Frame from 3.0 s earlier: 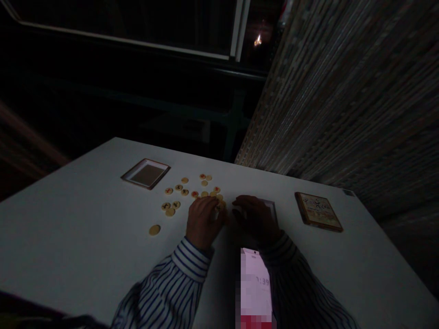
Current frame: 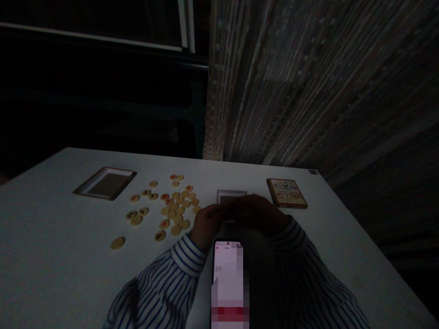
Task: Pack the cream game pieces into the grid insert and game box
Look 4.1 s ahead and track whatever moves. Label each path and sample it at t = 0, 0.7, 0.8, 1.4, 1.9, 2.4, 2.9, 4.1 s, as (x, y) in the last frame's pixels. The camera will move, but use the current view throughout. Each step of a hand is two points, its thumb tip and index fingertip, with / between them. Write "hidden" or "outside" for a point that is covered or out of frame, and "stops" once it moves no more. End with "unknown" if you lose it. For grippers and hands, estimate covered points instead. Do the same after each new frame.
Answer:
left hand: (227, 210)/(230, 209) (217, 211)/(219, 203) (217, 212)/(220, 204) (216, 214)/(221, 207) stops
right hand: (232, 214)/(230, 213) (249, 211)/(244, 205) (249, 211)/(244, 205) (249, 215)/(247, 211) (246, 216)/(245, 216) stops

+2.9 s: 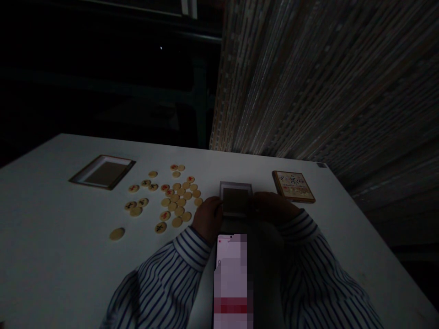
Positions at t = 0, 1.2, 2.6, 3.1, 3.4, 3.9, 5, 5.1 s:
left hand: (221, 207)/(225, 201) (221, 206)/(225, 203) (220, 207)/(224, 202) (219, 205)/(222, 199) (215, 199)/(218, 196) (217, 204)/(221, 198) stops
right hand: (251, 211)/(250, 209) (254, 211)/(250, 211) (258, 205)/(253, 202) (258, 201)/(254, 198) (259, 205)/(252, 202) (253, 211)/(250, 212) stops

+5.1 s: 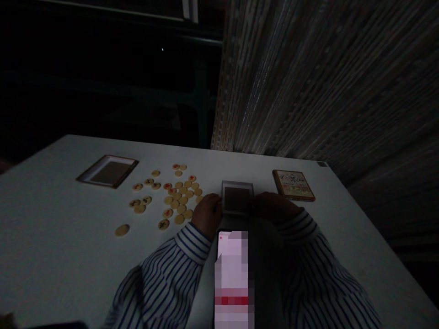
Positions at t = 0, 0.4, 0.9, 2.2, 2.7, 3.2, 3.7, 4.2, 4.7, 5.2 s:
round cream game piece with red character: hidden hidden hidden hidden (202, 208) (202, 208) (201, 210) (201, 207) (201, 204) (196, 195)
left hand: (219, 204)/(223, 199) (220, 205)/(223, 199) (220, 205)/(222, 199) (220, 205)/(221, 199) (195, 190)/(195, 183) (185, 193)/(188, 188) (187, 195)/(190, 190) (187, 195)/(190, 191) (183, 196)/(189, 190) (193, 203)/(196, 190)
right hand: (254, 209)/(252, 210) (255, 208)/(252, 209) (255, 208)/(252, 208) (255, 204)/(252, 206) (256, 194)/(254, 196) (225, 202)/(228, 203) (202, 211)/(205, 209) (201, 209)/(204, 210) (200, 204)/(201, 204) (199, 198)/(198, 197)

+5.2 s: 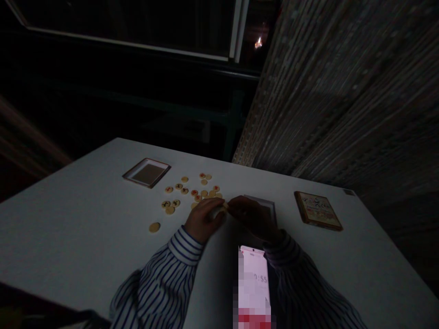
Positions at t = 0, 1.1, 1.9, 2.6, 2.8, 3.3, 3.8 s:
round cream game piece with red character: (225, 206) (224, 205) (225, 213) (224, 223) hidden hidden hidden
left hand: (221, 213)/(224, 201) (225, 211)/(223, 202) (213, 203)/(214, 199) (195, 207)/(195, 201) (202, 224)/(201, 214) (204, 231)/(202, 219) (203, 230)/(202, 221)
right hand: (230, 209)/(227, 208) (231, 209)/(226, 204) (226, 216)/(225, 213) (225, 223)/(227, 223) (226, 223)/(226, 216) (216, 217)/(216, 216) (216, 219)/(215, 216)

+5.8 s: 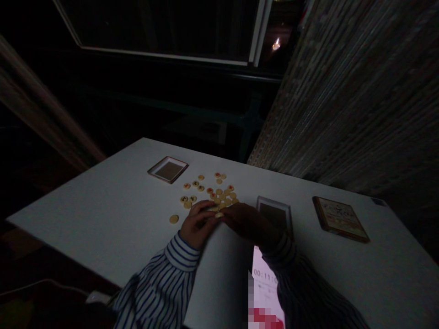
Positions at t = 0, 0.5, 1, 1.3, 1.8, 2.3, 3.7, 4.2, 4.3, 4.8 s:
round cream game piece with black character: (219, 215) (219, 218) (220, 218) (218, 217) (219, 213) (228, 206) (273, 195) (280, 203) (280, 202) (282, 208)
left hand: (215, 218)/(218, 215) (213, 217)/(216, 216) (214, 218)/(218, 215) (213, 217)/(216, 215) (215, 213)/(218, 213) (227, 206)/(228, 205) (274, 193)/(270, 198) (277, 198)/(273, 205) (277, 199)/(273, 206) (265, 201)/(261, 205)
right hand: (222, 219)/(220, 218) (222, 221)/(213, 213) (221, 222)/(216, 214) (221, 222)/(219, 216) (244, 218)/(239, 207) (265, 209)/(257, 201) (287, 204)/(280, 191) (280, 207)/(275, 196) (281, 207)/(275, 196) (285, 213)/(280, 207)

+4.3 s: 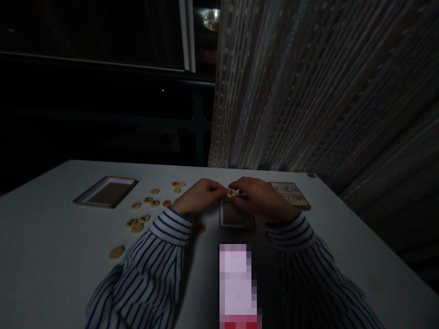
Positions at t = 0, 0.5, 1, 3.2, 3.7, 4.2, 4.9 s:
round cream game piece with black character: (233, 193) (237, 198) (242, 210) hidden hidden hidden (243, 225)
left hand: (229, 190)/(228, 199) (222, 197)/(221, 203) (222, 210)/(219, 207) (222, 212)/(221, 210) stops
right hand: (233, 197)/(228, 188) (240, 202)/(236, 198) (247, 213)/(243, 210) unknown

